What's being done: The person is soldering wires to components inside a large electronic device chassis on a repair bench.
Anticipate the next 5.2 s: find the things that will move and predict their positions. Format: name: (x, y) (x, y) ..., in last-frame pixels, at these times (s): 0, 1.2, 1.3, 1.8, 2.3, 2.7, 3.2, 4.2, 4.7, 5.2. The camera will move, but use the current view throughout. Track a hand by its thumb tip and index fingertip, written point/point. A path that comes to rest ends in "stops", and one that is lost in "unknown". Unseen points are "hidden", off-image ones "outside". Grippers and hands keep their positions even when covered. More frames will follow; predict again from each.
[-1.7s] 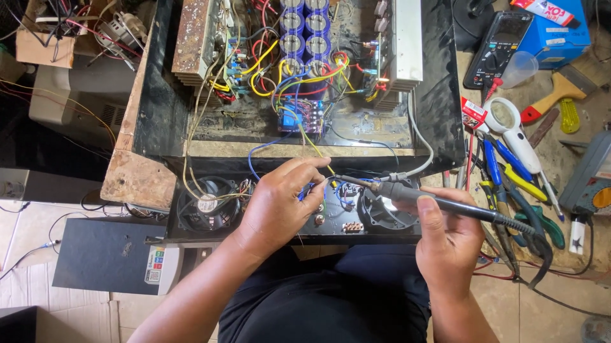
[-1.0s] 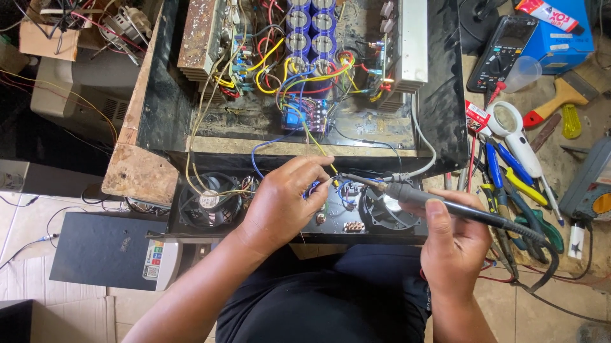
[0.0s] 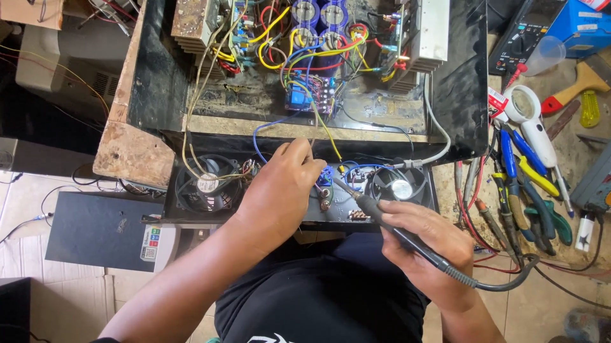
soldering iron: (396, 232) (390, 227) (389, 227) (406, 231) (438, 245) (436, 245) (437, 243) (423, 240) (407, 235) (394, 226)
thin solder wire: (300, 232) (305, 228) (305, 230) (302, 224) (298, 218) stops
thin yellow wire: (328, 134) (328, 134) (328, 134) (328, 134) (346, 156) (321, 124) (322, 136) stops
left hand: (297, 179)/(319, 171) (302, 181)/(319, 164) (300, 183)/(320, 165) (333, 134)/(322, 142) (331, 135)/(325, 146) (323, 153)/(326, 155) (325, 167)/(336, 162) (328, 168)/(330, 162) (323, 171)/(329, 169) (320, 174)/(321, 171)
right hand: (380, 228)/(383, 218) (376, 226)/(376, 217) (376, 227)/(376, 217) (393, 234)/(397, 224) (424, 249)/(433, 242) (426, 249)/(433, 240) (425, 247)/(435, 239) (409, 248)/(416, 234) (393, 238)/(399, 228) (383, 230)/(386, 219)

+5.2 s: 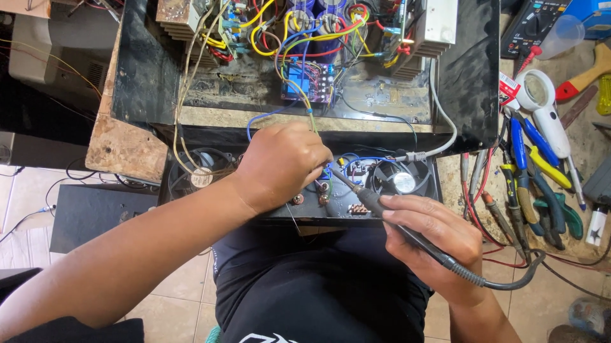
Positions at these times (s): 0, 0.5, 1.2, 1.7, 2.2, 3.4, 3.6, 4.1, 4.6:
soldering iron: (393, 223) (388, 220) (388, 219) (388, 221) (388, 222) (387, 219) (387, 219) (386, 220) (413, 230)
right hand: (381, 226)/(385, 216) (376, 224)/(378, 214) (377, 222)/(377, 214) (378, 222)/(376, 215) (376, 223)/(377, 216) (377, 223)/(376, 213) (377, 223)/(376, 213) (377, 223)/(375, 214) (401, 236)/(406, 225)

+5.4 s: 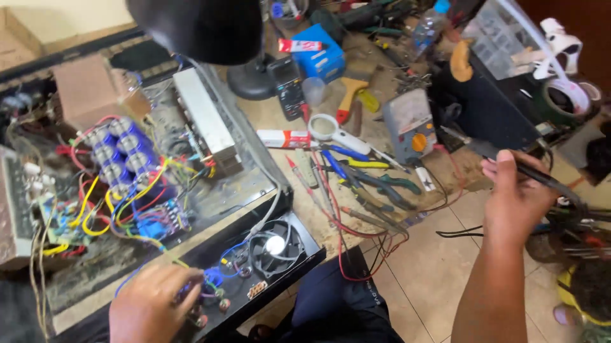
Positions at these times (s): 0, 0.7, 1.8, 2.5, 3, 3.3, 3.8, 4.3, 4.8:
soldering iron: (506, 160) (475, 117) hidden hidden hidden hidden hidden hidden hidden
thin solder wire: hidden hidden (204, 339) outside outside stops
thin black wire: (224, 209) (224, 209) (224, 209) (224, 209) (224, 209) (224, 209) (224, 209) (210, 211) (235, 193)
left hand: (200, 281)/(198, 280) (198, 280)/(198, 271) (188, 308)/(166, 288) outside outside (177, 267)/(178, 268) (214, 244)/(213, 250) (176, 250)/(175, 237) (239, 234)/(233, 215)
right hand: (507, 156)/(506, 155) (472, 110)/(466, 115) (332, 224)/(330, 214) (335, 230)/(331, 220) (305, 226)/(300, 218) (294, 231)/(272, 230) (279, 233)/(258, 217) (280, 227)/(259, 218) (277, 225)/(250, 208)

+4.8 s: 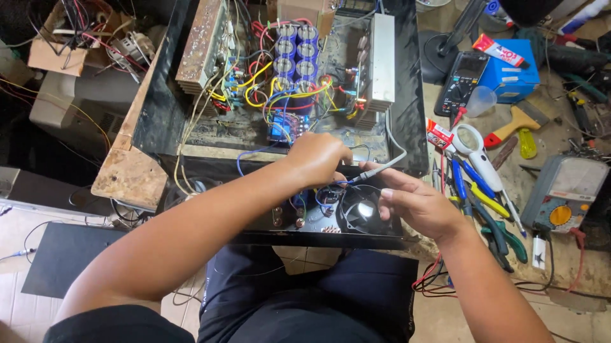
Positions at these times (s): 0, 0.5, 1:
thin black wire: (361, 147) (362, 142) (354, 160)
left hand: (342, 181)/(346, 164) (350, 169)/(352, 164) (330, 172)/(340, 142)
right hand: (385, 195)/(369, 166) (383, 185)/(364, 155) (419, 205)/(401, 188)

